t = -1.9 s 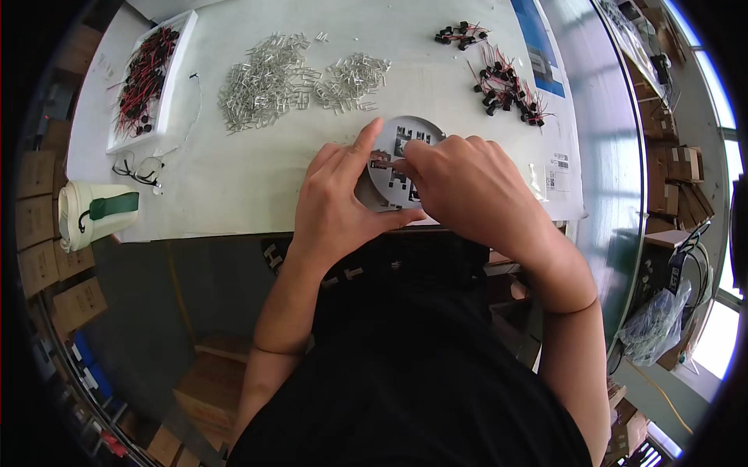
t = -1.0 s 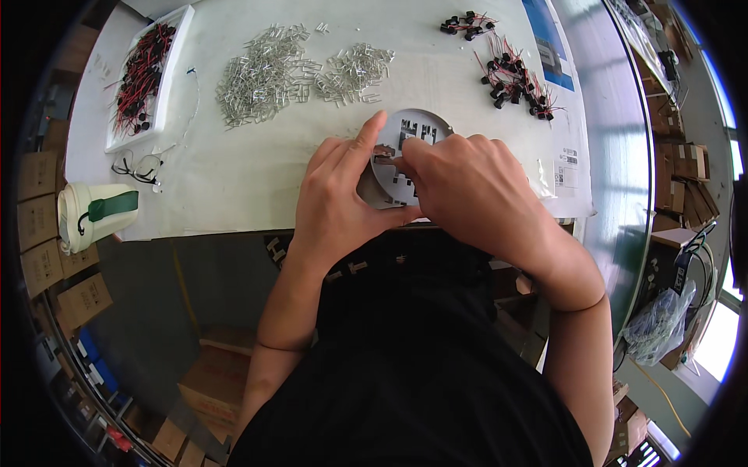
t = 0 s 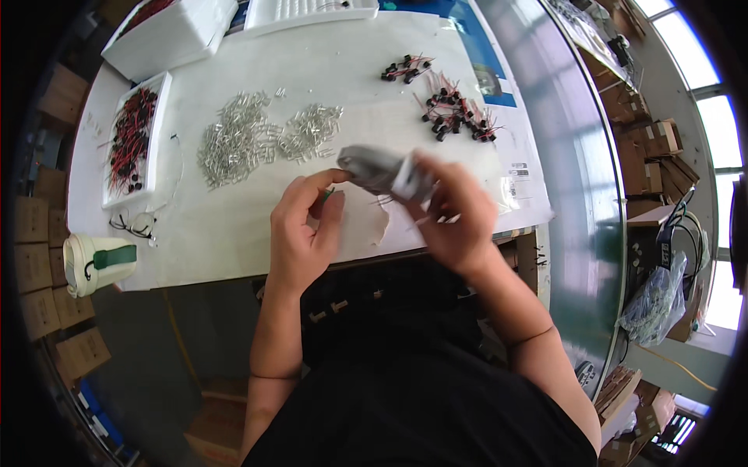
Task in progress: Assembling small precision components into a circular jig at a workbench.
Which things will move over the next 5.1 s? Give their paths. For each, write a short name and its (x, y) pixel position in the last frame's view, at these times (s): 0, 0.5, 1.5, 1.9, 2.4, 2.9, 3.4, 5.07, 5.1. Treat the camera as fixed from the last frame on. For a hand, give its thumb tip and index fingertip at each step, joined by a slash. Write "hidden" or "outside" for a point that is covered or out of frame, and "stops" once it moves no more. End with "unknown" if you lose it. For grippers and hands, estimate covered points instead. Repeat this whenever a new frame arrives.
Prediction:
gray round plastic socket housing: (383, 172) (589, 146) (610, 185) stops
gray round plastic socket housing: hidden outside outside outside outside (472, 55) (353, 203) (355, 195) (355, 195)
slim metal hand tool with yellow end: hidden hidden (480, 10) hidden hidden hidden hidden (372, 123) (371, 124)
small green plastic plug: hidden (332, 207) hidden hidden hidden hidden hidden (340, 190) (340, 191)
left hand: (340, 203)/(340, 175) (344, 213)/(343, 194) (313, 242)/(316, 223) (316, 259)/(324, 241) (331, 239)/(337, 223) (354, 223)/(359, 205) (363, 233)/(346, 179) (373, 234)/(340, 172) (373, 234)/(341, 172)
right hand: (402, 193)/(413, 158) (596, 137)/(610, 142) (475, 12)/(496, 6) outside outside/(511, 1) (467, 76)/(499, 57) (390, 182)/(371, 148) (351, 166)/(363, 150) (350, 166)/(362, 151)

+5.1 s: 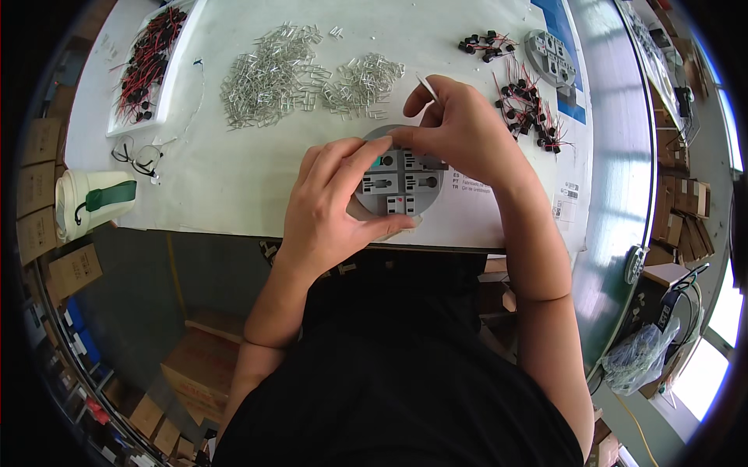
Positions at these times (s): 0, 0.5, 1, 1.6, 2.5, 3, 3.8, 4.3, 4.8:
slim metal hand tool with yellow end: (432, 93) (440, 101) (429, 109) (428, 107) (519, 97) (519, 71) (518, 97) (501, 100) (486, 109)
small green plastic plug: (380, 161) (373, 161) (372, 162) (370, 162) (392, 137) hidden hidden (407, 133) (407, 133)
black buzzer with red and black wires: hidden hidden hidden hidden hidden (495, 98) (451, 98) (424, 97) (427, 98)
left hand: (405, 216)/(387, 141) (405, 220)/(380, 140) (404, 220)/(381, 142) (400, 218)/(383, 145) (393, 148)/(395, 127) (407, 146)/(409, 130) (418, 114)/(415, 72) (411, 109)/(399, 95) (398, 107)/(407, 107)
right hand: (397, 135)/(414, 120) (403, 126)/(424, 139) (405, 136)/(423, 143) (406, 136)/(414, 136) (487, 54)/(469, 66) (495, 90)/(499, 85) (448, 107)/(436, 85) (425, 111)/(417, 87) (437, 104)/(421, 84)

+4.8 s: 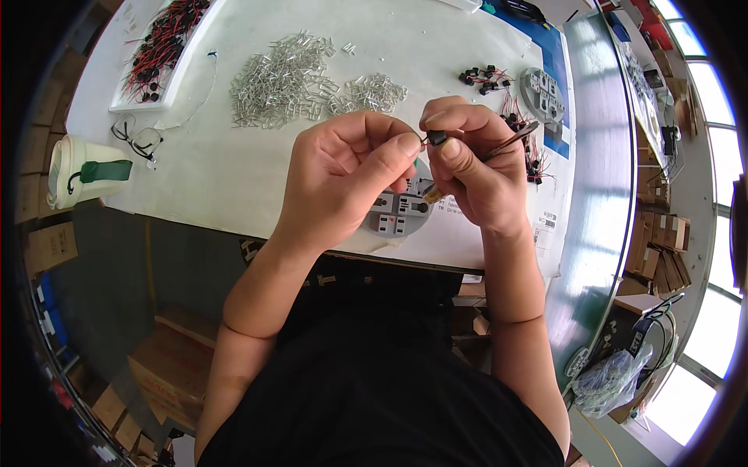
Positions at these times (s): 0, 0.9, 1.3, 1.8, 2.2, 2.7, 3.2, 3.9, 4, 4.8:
slim metal hand tool with yellow end: (489, 155) (505, 171) (505, 171) (496, 167) (498, 186) (481, 222) (426, 233) (425, 228) (426, 230) (482, 217)
black buzzer with red and black wires: (436, 138) (436, 157) (438, 156) (427, 149) (426, 173) (436, 203) (422, 209) (418, 207) (419, 206) (411, 213)
left hand: (409, 143)/(417, 142) (395, 165)/(396, 167) (370, 170)/(370, 171) (406, 161)/(405, 147) (409, 178)/(404, 170) (397, 198)/(390, 196) (389, 207)/(381, 201) (397, 206)/(390, 197) (397, 204)/(391, 196) (403, 231)/(414, 157)
right hand: (445, 145)/(433, 124) (430, 171)/(433, 147) (434, 166)/(435, 144) (426, 164)/(425, 136) (424, 179)/(424, 158) (439, 209)/(441, 194) (434, 216)/(431, 214) (442, 213)/(438, 216) (443, 217)/(436, 218) (505, 176)/(454, 203)

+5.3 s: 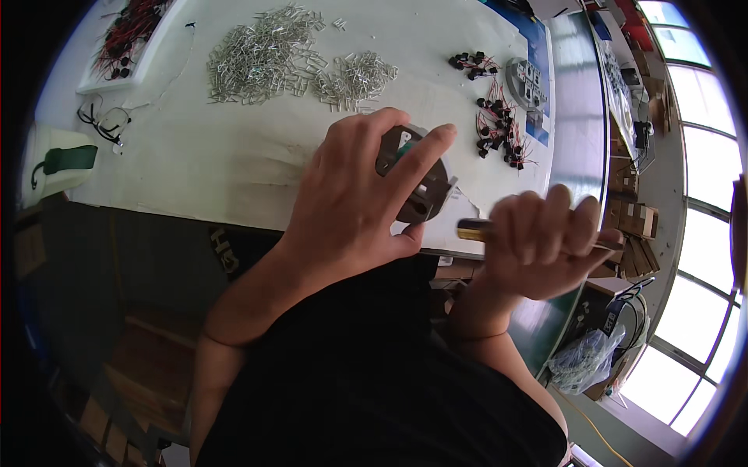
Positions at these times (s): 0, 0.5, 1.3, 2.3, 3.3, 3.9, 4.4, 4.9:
gray round plastic socket housing: (411, 175) (419, 177) (412, 178) (410, 182) (564, 137) (588, 191) (599, 269) (599, 269)
gray round plastic socket housing: (526, 84) (526, 84) (526, 84) (526, 84) (526, 84) (526, 84) (522, 81) (402, 177)
slim metal hand tool with yellow end: (532, 237) (424, 187) (389, 186) (386, 181) hidden hidden hidden (450, 164)
small green plastic plug: (406, 149) (433, 175) hidden hidden hidden (359, 176) (360, 160) (386, 136)
left hand: (403, 218)/(440, 132) (386, 225)/(388, 127) (385, 225)/(397, 135) (385, 225)/(398, 136) (354, 168)/(366, 159) (361, 182)/(365, 167) (360, 182)/(366, 169) (392, 213)/(404, 141)
right hand: (623, 243)/(559, 243) (426, 183)/(448, 198) (403, 186)/(426, 201) (400, 185)/(425, 201) (564, 137)/(570, 127) (574, 180)/(572, 183) (521, 100)/(524, 97) (442, 180)/(436, 162)

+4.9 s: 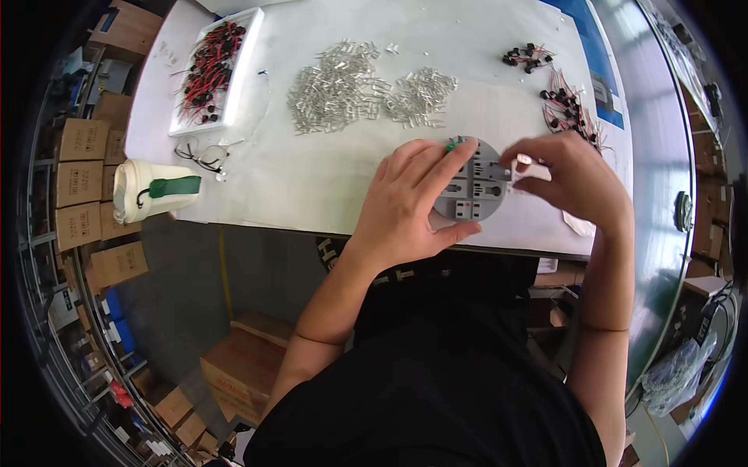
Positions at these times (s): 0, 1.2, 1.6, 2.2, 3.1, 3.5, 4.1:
gray round plastic socket housing: (470, 179) (467, 182) (463, 178) (465, 180) (467, 180) (472, 183) (464, 198)
slim metal hand tool with yellow end: (525, 162) (503, 68) (513, 116) (521, 111) (547, 141) (557, 144) (562, 76)
small green plastic plug: (453, 144) (456, 156) (438, 141) (440, 144) (428, 158) (469, 149) (473, 167)
left hand: (474, 216)/(469, 145) (474, 225)/(475, 155) (468, 223)/(458, 144) (468, 223)/(460, 146) (452, 182)/(429, 139) (464, 160)/(467, 142) (484, 176)/(478, 154)
right hand: (520, 179)/(510, 162) (482, 85)/(479, 79) (480, 144)/(479, 136) (480, 138)/(489, 133) (508, 111)/(502, 125) (525, 108)/(513, 119) (548, 95)/(549, 92)

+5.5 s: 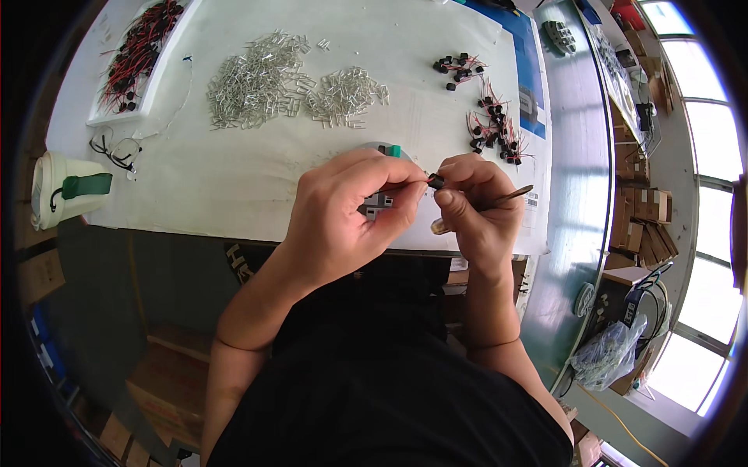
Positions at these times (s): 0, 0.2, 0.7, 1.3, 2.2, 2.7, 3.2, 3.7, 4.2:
gray round plastic socket housing: (376, 187) (376, 187) (376, 187) (376, 187) (382, 186) (379, 188) (409, 190) (411, 195) (413, 180)
slim metal hand tool with yellow end: (487, 205) (485, 215) (470, 223) (462, 223) (425, 222) (465, 202) (512, 210) (430, 180) (404, 193)
small green plastic plug: (394, 151) (394, 151) (394, 151) (394, 151) (394, 151) (394, 151) (378, 159) hidden hidden
black buzzer with red and black wires: (436, 181) (433, 188) (424, 206) (421, 206) (401, 197) hidden hidden hidden hidden
left hand: (414, 183)/(413, 177) (414, 191)/(414, 187) (386, 204)/(379, 206) (383, 204)/(372, 207) (381, 200)/(383, 190) (387, 205)/(389, 188) (403, 227)/(435, 144) (379, 237)/(383, 148) (397, 228)/(394, 139)
right hand: (427, 199)/(439, 174) (426, 201)/(437, 181) (425, 210)/(426, 196) (422, 211)/(419, 196) (423, 206)/(416, 198) (465, 159)/(415, 173) (571, 163)/(510, 176) (428, 177)/(435, 192) (412, 194)/(433, 203)

